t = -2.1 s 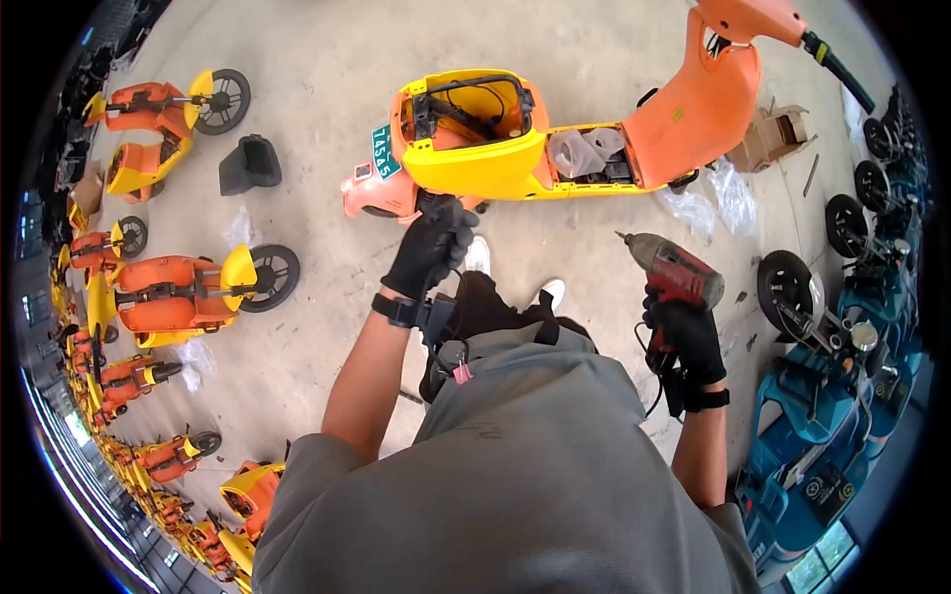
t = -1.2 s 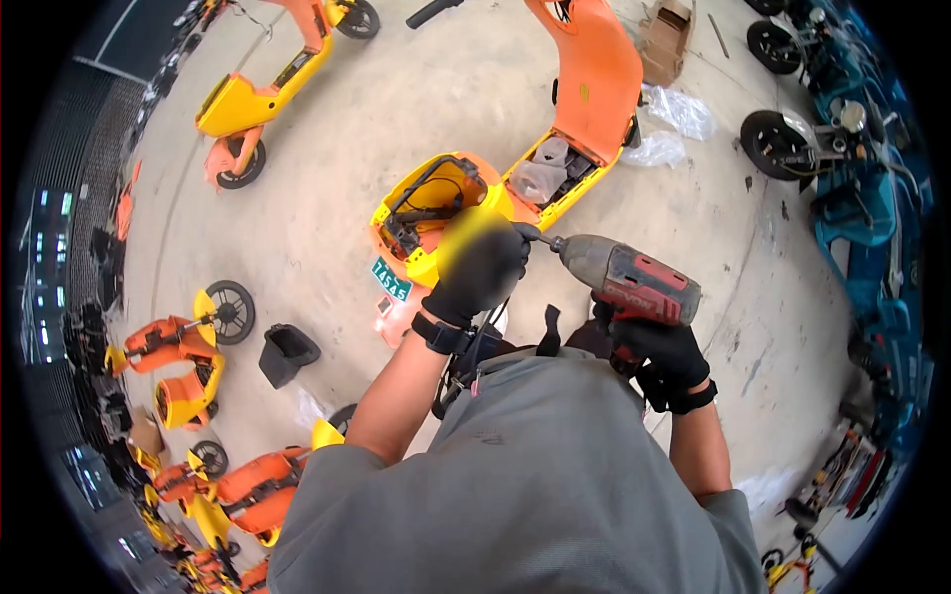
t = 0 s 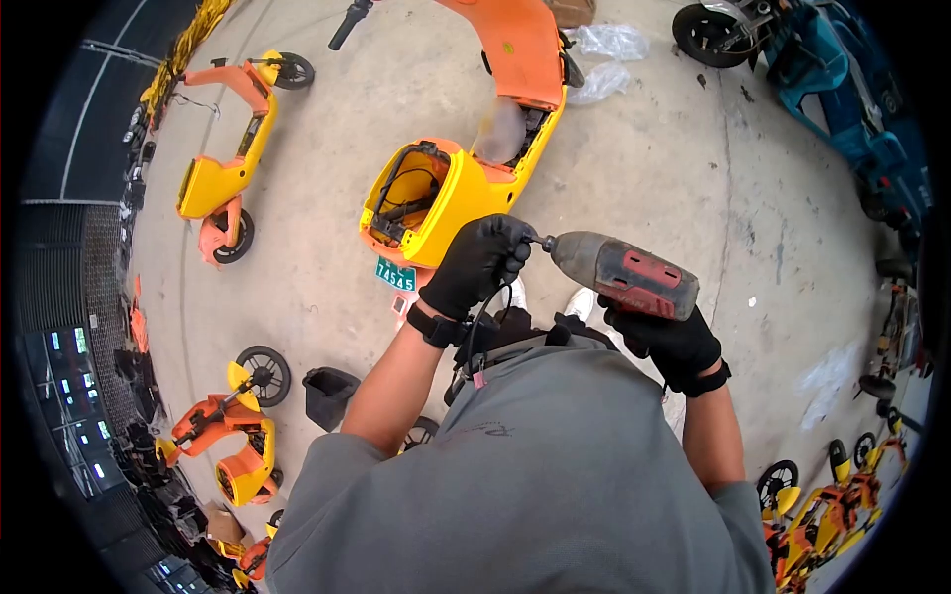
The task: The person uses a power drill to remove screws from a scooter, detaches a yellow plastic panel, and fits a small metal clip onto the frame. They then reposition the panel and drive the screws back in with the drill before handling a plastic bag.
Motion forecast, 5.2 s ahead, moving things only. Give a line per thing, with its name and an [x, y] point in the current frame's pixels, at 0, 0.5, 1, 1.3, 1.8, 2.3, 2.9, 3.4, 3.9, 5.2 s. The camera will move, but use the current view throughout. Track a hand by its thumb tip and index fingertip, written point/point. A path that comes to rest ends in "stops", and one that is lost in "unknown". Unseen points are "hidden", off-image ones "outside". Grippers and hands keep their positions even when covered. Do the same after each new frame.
red and gray power drill: [632, 276] [656, 251] [653, 240] [619, 264] [567, 257] [544, 244] [532, 247] stops
small black screw: hidden [549, 217] [606, 194] [589, 222] [550, 234] [536, 229] [525, 230] [525, 229] [518, 227] [512, 228]
left hand: [522, 243]/[530, 241] [499, 211]/[523, 221] [467, 181]/[437, 199] [484, 193]/[449, 197] [463, 181]/[441, 180] [467, 183]/[446, 173] [467, 182]/[446, 172] [464, 184]/[444, 172] [452, 187]/[432, 172] [474, 199]/[459, 178]
right hand: [622, 316]/[615, 283] [646, 294]/[625, 259] [648, 254]/[631, 243] [617, 269]/[602, 262] [569, 261]/[557, 257] [546, 250]/[536, 249] [534, 253]/[525, 252] stops

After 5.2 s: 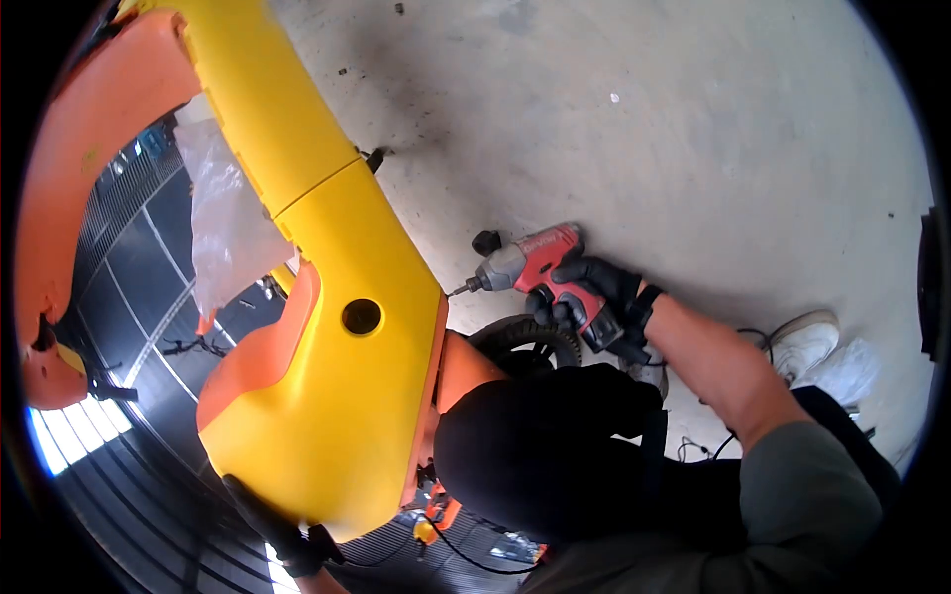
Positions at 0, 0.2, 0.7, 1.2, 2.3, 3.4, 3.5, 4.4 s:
left hand: [261, 490]/[233, 465] [249, 496]/[229, 480] [237, 450]/[257, 443] [220, 566]/[211, 561] unknown
right hand: [556, 273]/[531, 286] [572, 260]/[543, 275] [561, 318]/[568, 307] unknown

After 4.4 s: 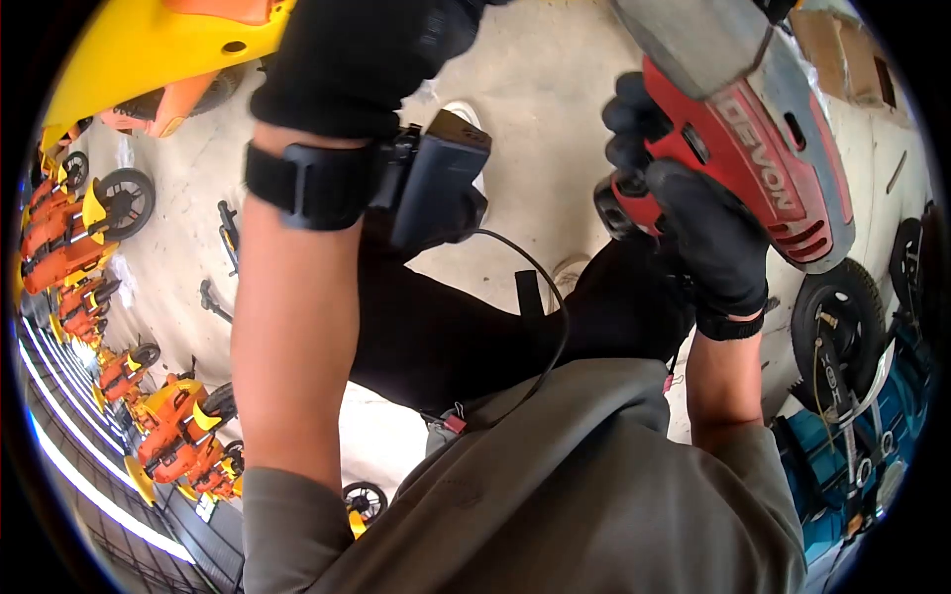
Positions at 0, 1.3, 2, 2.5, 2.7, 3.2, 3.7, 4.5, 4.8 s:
red and gray power drill: [736, 126] [701, 87] [643, 62] [632, 57] [630, 54] [649, 53] [663, 57] [713, 138] [664, 148]
right hand: [662, 166]/[635, 87] [658, 86]/[663, 64] [599, 71]/[623, 53] [593, 65]/[622, 49] [596, 64]/[629, 50] [605, 76]/[642, 55] [613, 75]/[643, 58] [693, 177]/[680, 131] [659, 192]/[645, 144]

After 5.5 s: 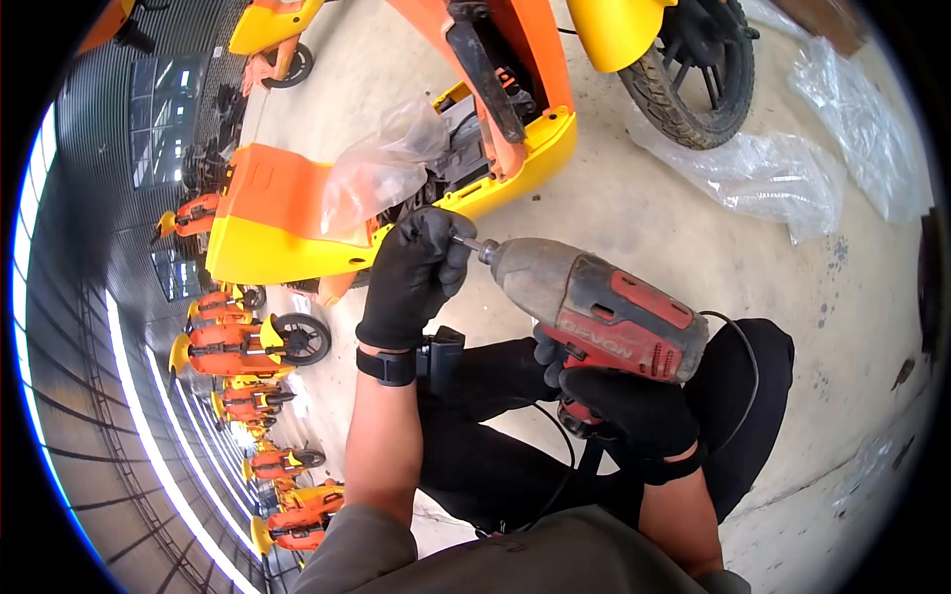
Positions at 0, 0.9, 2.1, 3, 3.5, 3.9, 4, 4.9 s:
red and gray power drill: [606, 310] [582, 384] hidden hidden hidden [596, 365] [610, 349] [656, 266]
left hand: [443, 228]/[444, 237] [437, 267]/[418, 288] [506, 157]/[512, 174] [502, 172]/[509, 180] [502, 177]/[515, 191] [495, 194]/[501, 195] [490, 192]/[498, 186] [471, 178]/[498, 198]
right hand: [570, 377]/[563, 325] [575, 439]/[578, 371] unknown

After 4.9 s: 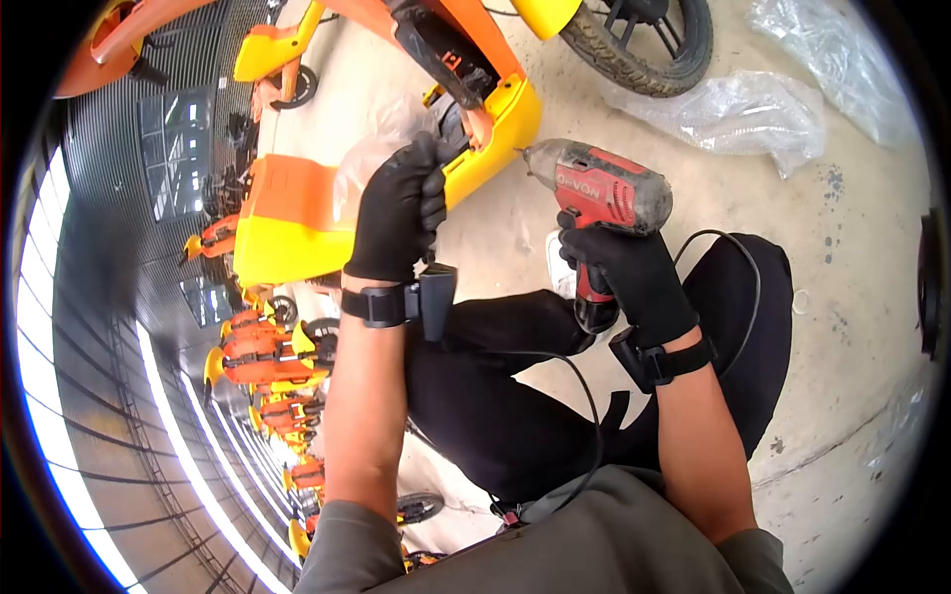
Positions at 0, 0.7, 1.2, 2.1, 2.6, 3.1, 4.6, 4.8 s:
red and gray power drill: [602, 186] [601, 163] [587, 162] [588, 177] [587, 160] [601, 75] [560, 69] [561, 69]
small black screw: hidden hidden [461, 132] [459, 152] [468, 136] [502, 99] [489, 100] [489, 99]
left hand: [428, 137]/[456, 152] [411, 124]/[428, 116] [443, 127]/[462, 135] [446, 136]/[457, 149] [437, 119]/[462, 144] [516, 125]/[486, 120] [519, 123]/[489, 120] [512, 124]/[493, 123]
right hand: [573, 234]/[569, 202] [575, 208]/[571, 185] [570, 220]/[551, 183] [568, 236]/[558, 195] [571, 215]/[556, 181] [602, 112]/[590, 113] [584, 86]/[574, 92] [585, 88]/[574, 90]

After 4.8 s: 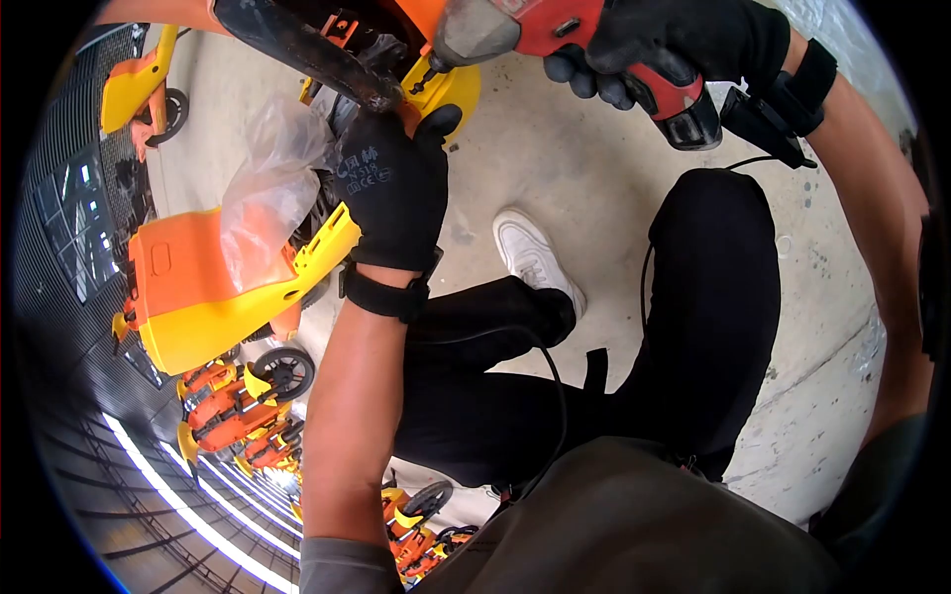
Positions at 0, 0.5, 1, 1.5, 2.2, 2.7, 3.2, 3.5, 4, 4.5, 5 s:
red and gray power drill: [547, 21] [547, 21] [549, 17] [581, 23] stops
left hand: [445, 111]/[416, 116] [455, 108]/[410, 111] [451, 109]/[409, 110] [453, 111]/[405, 150] [442, 136]/[380, 104] [448, 126]/[400, 146] [436, 143]/[378, 100] [436, 127]/[400, 162] [434, 131]/[399, 158] [437, 128]/[396, 155] [437, 125]/[397, 148]
right hand: [601, 57]/[568, 56] [597, 52]/[565, 56] [600, 48]/[559, 48] [604, 86]/[566, 70] [608, 70]/[561, 52] [611, 77]/[559, 51] [615, 87]/[564, 55] [619, 87]/[571, 54] [604, 73]/[581, 62] [606, 80]/[578, 63] [610, 79]/[580, 60]

